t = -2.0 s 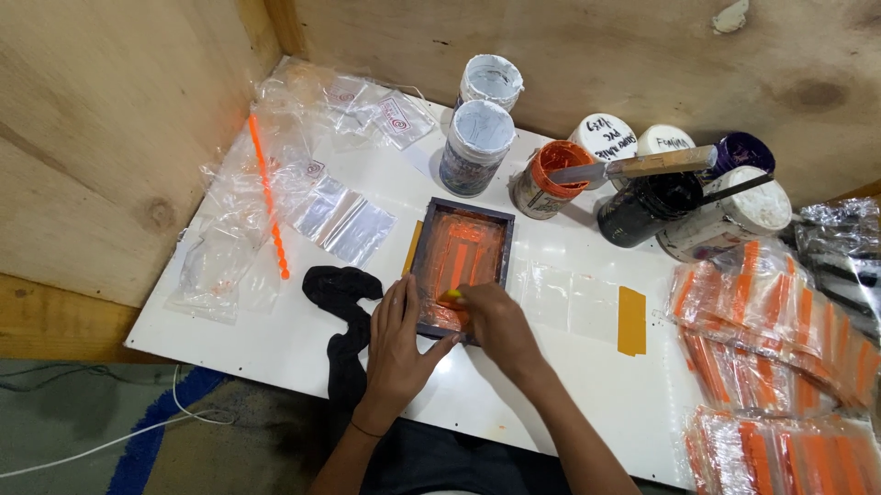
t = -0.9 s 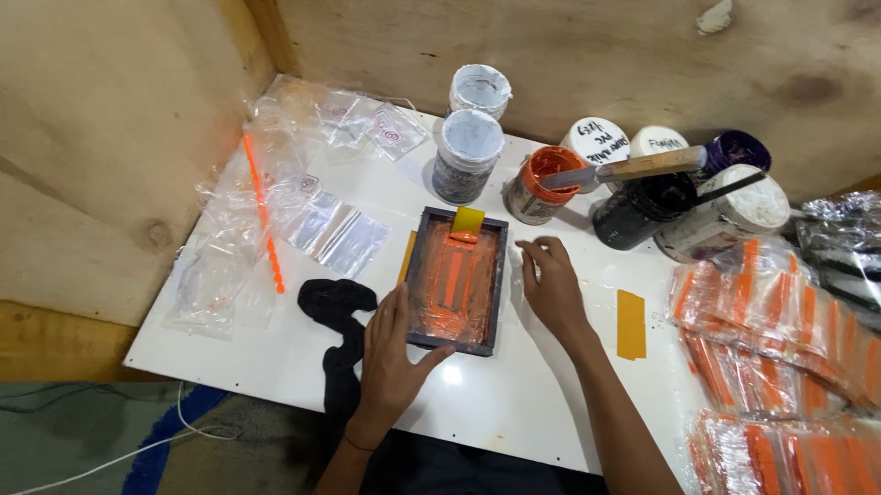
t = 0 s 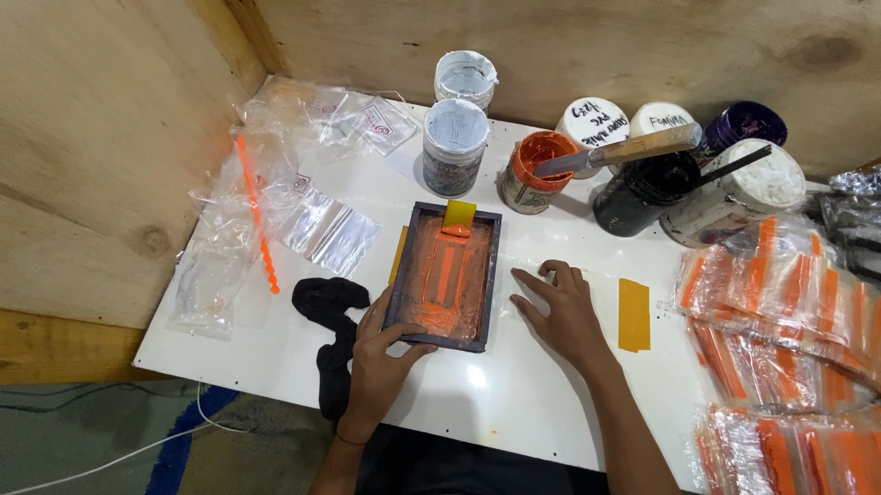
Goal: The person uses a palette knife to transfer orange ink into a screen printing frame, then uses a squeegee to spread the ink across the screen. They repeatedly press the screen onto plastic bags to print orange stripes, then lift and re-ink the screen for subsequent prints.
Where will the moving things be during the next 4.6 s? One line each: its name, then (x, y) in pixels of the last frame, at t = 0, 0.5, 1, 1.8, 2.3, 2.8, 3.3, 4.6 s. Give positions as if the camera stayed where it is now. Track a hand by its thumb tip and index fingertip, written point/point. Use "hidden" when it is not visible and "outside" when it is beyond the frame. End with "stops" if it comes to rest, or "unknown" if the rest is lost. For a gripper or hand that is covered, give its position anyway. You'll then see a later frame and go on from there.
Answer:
dark screen printing frame with orange ink: (446, 276) (449, 275) (447, 275) (447, 274) (516, 311) (547, 300) (504, 285) (477, 282)
left hand: (433, 347)/(425, 331) (433, 347)/(423, 332) (432, 347)/(422, 332) (431, 348)/(420, 332) (505, 390)/(490, 378) (461, 352)/(449, 307) (420, 294)/(430, 281) (418, 292)/(428, 277)
right hand: (515, 301)/(515, 270) (514, 302)/(514, 270) (515, 302)/(515, 271) (517, 298)/(521, 263) (559, 301)/(578, 273) (593, 299)/(606, 275) (551, 275)/(560, 256) (515, 273)/(527, 255)

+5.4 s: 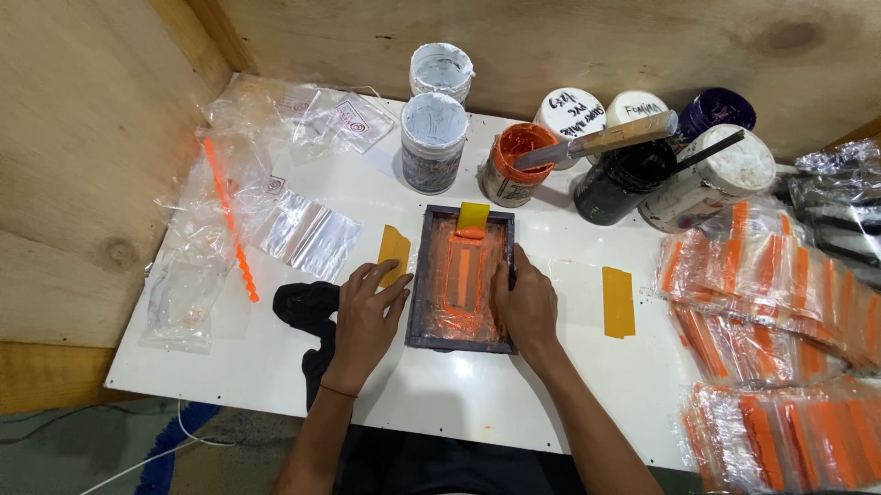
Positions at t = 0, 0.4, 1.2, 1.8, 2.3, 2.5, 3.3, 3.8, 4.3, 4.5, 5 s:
small yellow squeegee: (472, 219) (472, 219) (465, 219) (466, 219) (471, 219) (471, 219) (471, 219) (471, 219) (467, 219) (468, 222) (467, 238)
left hand: (405, 292)/(412, 276) (404, 292)/(411, 276) (404, 307)/(413, 287) (405, 292)/(413, 271) (402, 292)/(411, 272) (403, 293)/(412, 273) (402, 294)/(411, 271) (406, 294)/(404, 266) (470, 349)/(435, 293) stops
right hand: (503, 263)/(514, 247) (502, 264)/(516, 248) (488, 214)/(478, 194) (482, 215)/(473, 201) (538, 240)/(532, 224) (589, 286)/(582, 268) (591, 291)/(587, 271) (518, 244)/(510, 216) (493, 230)/(470, 205) (477, 233)/(468, 225) (487, 253)/(468, 235)

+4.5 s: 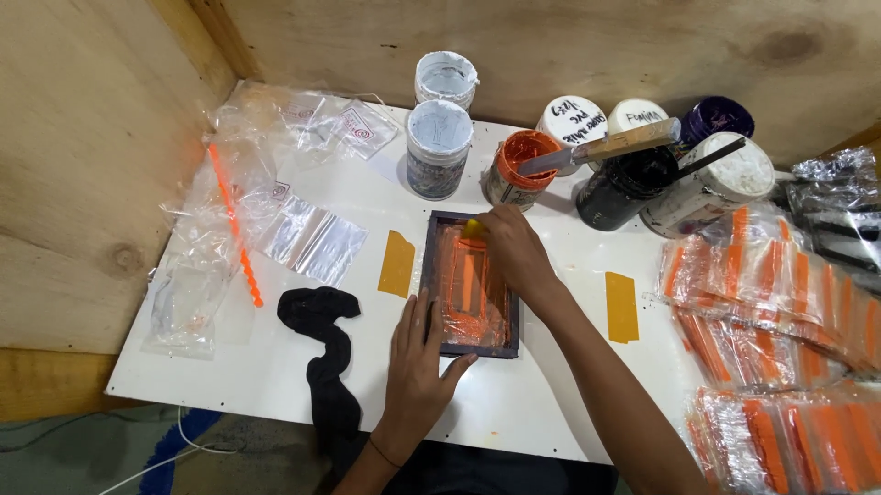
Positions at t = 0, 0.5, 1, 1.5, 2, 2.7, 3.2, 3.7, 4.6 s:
small yellow squeegee: (474, 228) (471, 244) (467, 256) (464, 282) (460, 306) (458, 334) (470, 236) (499, 229) (499, 229)
left hand: (473, 351)/(441, 299) (472, 353)/(437, 299) (473, 354)/(435, 298) (473, 353)/(435, 298) (473, 353)/(434, 299) (468, 355)/(432, 299) (473, 354)/(434, 299) (464, 347)/(424, 289) (412, 280)/(422, 254)
right hand: (483, 239)/(473, 231) (492, 259)/(474, 241) (480, 267)/(469, 252) (481, 302)/(467, 279) (474, 323)/(465, 296) (478, 343)/(464, 322) (492, 243)/(480, 234) (505, 240)/(512, 217) (504, 278)/(517, 261)

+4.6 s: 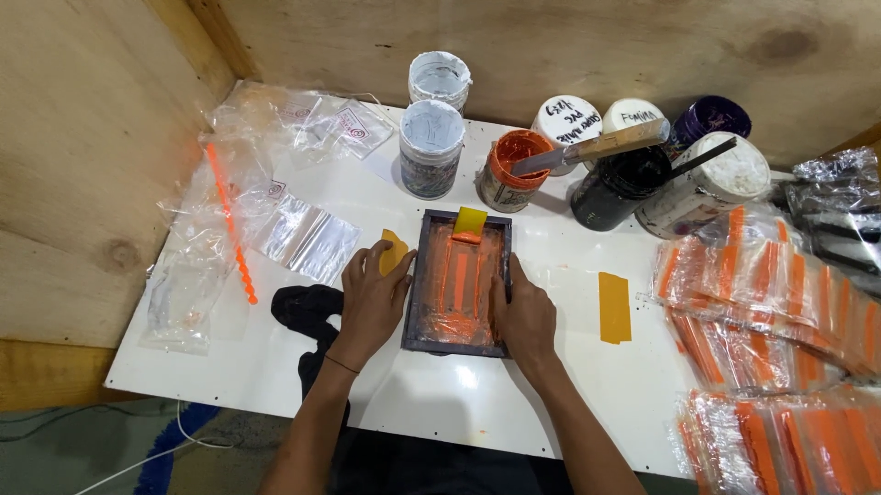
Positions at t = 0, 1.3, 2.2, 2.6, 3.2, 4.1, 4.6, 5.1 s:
dark screen printing frame with orange ink: (460, 283) (461, 281) (467, 321) (454, 412) (491, 323) (493, 290) stops
right hand: (495, 278)/(509, 260) (497, 278)/(512, 259) (509, 324)/(525, 291) (502, 416)/(519, 377) (534, 327)/(547, 294) (532, 286)/(543, 265) stops

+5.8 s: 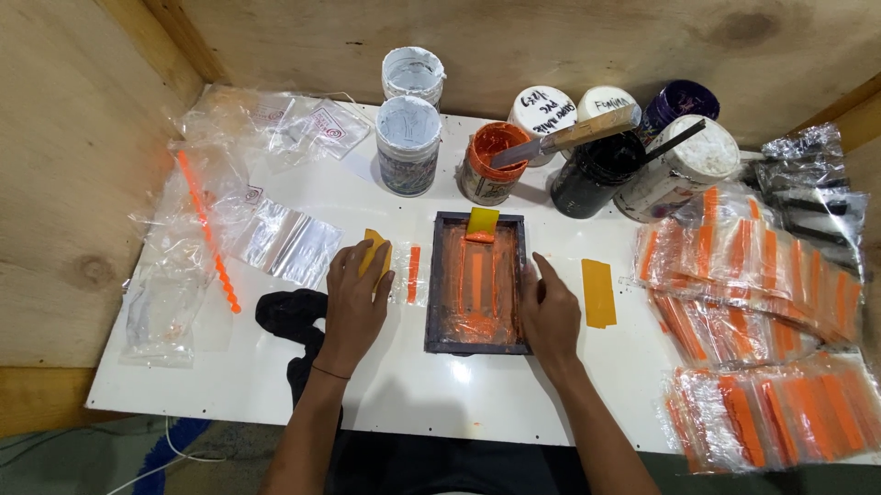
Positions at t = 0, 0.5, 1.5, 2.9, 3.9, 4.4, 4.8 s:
small yellow squeegee: (482, 223) (480, 226) (475, 238) (472, 283) (481, 300) (481, 231) (480, 223)
left hand: (389, 272)/(389, 245) (465, 336)/(472, 336) (468, 349)/(494, 342) (472, 349)/(492, 347) (464, 353)/(492, 348) (463, 352)/(491, 347) (476, 351)/(496, 337)
right hand: (528, 273)/(534, 258) (505, 226)/(501, 206) (494, 245)/(477, 228) (485, 293)/(479, 280) (498, 301)/(487, 294) (495, 229)/(484, 224) (496, 224)/(495, 202)

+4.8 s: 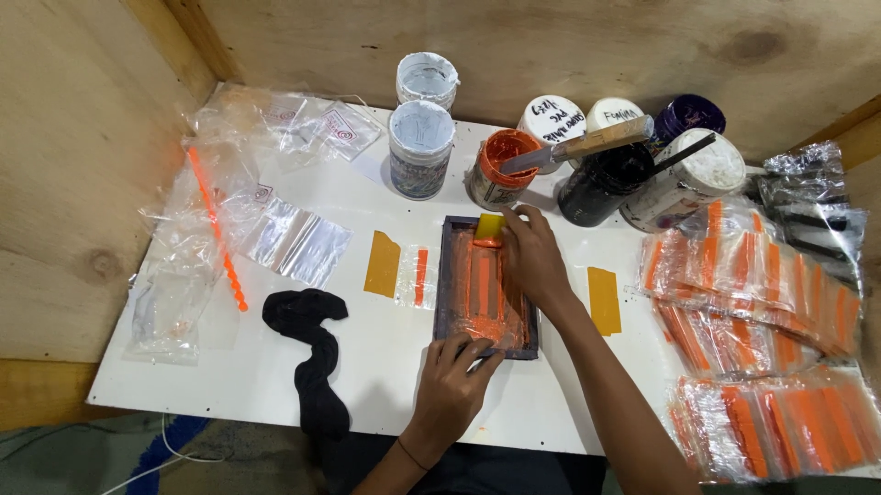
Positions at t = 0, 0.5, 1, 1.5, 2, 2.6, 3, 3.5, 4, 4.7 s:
dark screen printing frame with orange ink: (486, 287) (487, 288) (486, 289) (487, 287) (488, 286) (488, 285) (489, 285) (491, 289) (502, 313) (473, 410)
small yellow squeegee: (489, 228) (515, 229) stops
left hand: (484, 355)/(505, 342) (421, 302)/(431, 286) (404, 282)/(410, 260) stops
right hand: (505, 230)/(504, 208) (523, 271)/(537, 252) (525, 274)/(534, 256) (526, 274)/(534, 255) (529, 274)/(536, 256) (529, 276)/(536, 256) (531, 276)/(538, 256) (530, 277)/(538, 256) (545, 299)/(554, 275) (521, 395)/(533, 362)

